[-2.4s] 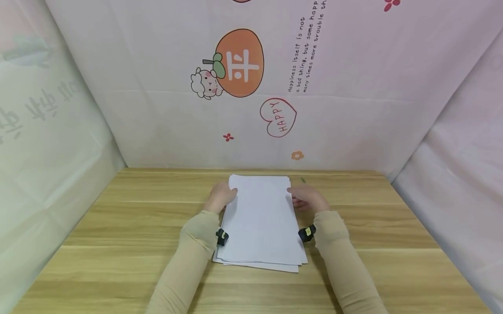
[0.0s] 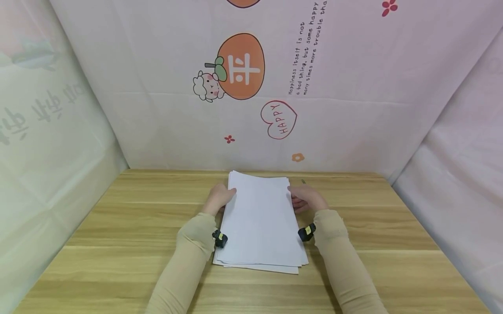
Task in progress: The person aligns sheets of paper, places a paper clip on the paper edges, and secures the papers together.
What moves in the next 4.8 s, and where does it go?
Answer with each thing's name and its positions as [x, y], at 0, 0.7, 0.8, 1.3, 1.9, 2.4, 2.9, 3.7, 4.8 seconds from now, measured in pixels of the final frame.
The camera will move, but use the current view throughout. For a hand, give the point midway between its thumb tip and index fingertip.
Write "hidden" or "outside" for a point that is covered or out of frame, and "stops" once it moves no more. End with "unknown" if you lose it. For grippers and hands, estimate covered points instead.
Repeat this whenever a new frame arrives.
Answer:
left hand: [235, 191] [237, 191] [235, 190] [235, 189] [236, 189] [235, 189] [235, 192] [237, 193] [237, 201]

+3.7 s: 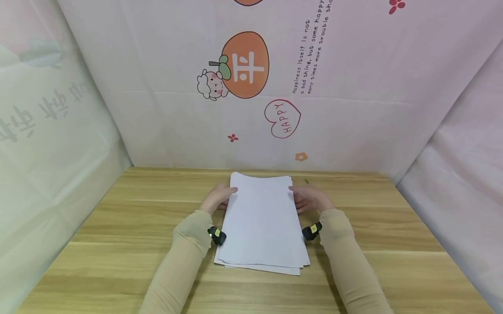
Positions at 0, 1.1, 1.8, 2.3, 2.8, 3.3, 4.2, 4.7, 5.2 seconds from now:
stack of white paper sheets: [262, 221] [261, 220] [261, 218] [261, 213] [260, 207] [261, 203] [264, 193] [264, 187] [265, 183]
left hand: [240, 192] [240, 200] [239, 199] [237, 193] [236, 188] [236, 182] [238, 175] [239, 172] [240, 169]
right hand: [295, 193] [293, 201] [293, 200] [296, 196] [296, 191] [297, 186] [302, 176] [304, 170] [305, 166]

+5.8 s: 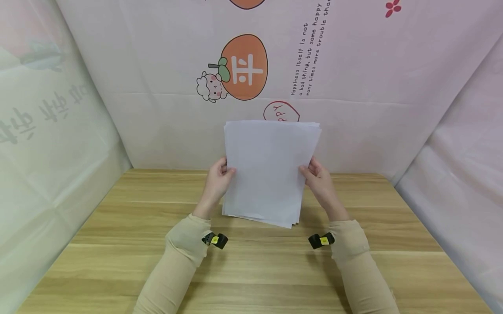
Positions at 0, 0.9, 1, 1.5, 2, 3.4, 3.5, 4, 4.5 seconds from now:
right hand: [306, 160] [307, 156] [307, 157] [306, 159] [305, 159] [302, 163] [302, 163] [299, 169] [297, 171]

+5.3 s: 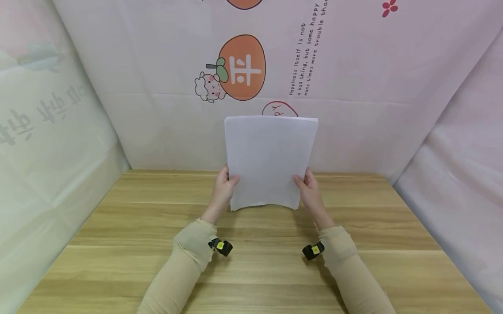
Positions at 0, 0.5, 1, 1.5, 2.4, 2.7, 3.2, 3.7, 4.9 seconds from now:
left hand: [243, 169] [245, 168] [246, 169] [247, 169] [248, 173] [248, 174] [249, 173] [248, 173] [243, 180]

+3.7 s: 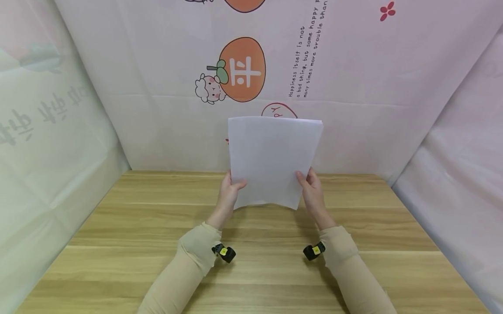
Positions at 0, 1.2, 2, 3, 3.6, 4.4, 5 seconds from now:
left hand: [248, 173] [243, 181] [240, 195] [241, 194] [242, 188] [240, 166] [240, 163]
right hand: [303, 167] [300, 177] [296, 193] [296, 191] [295, 187] [301, 165] [302, 162]

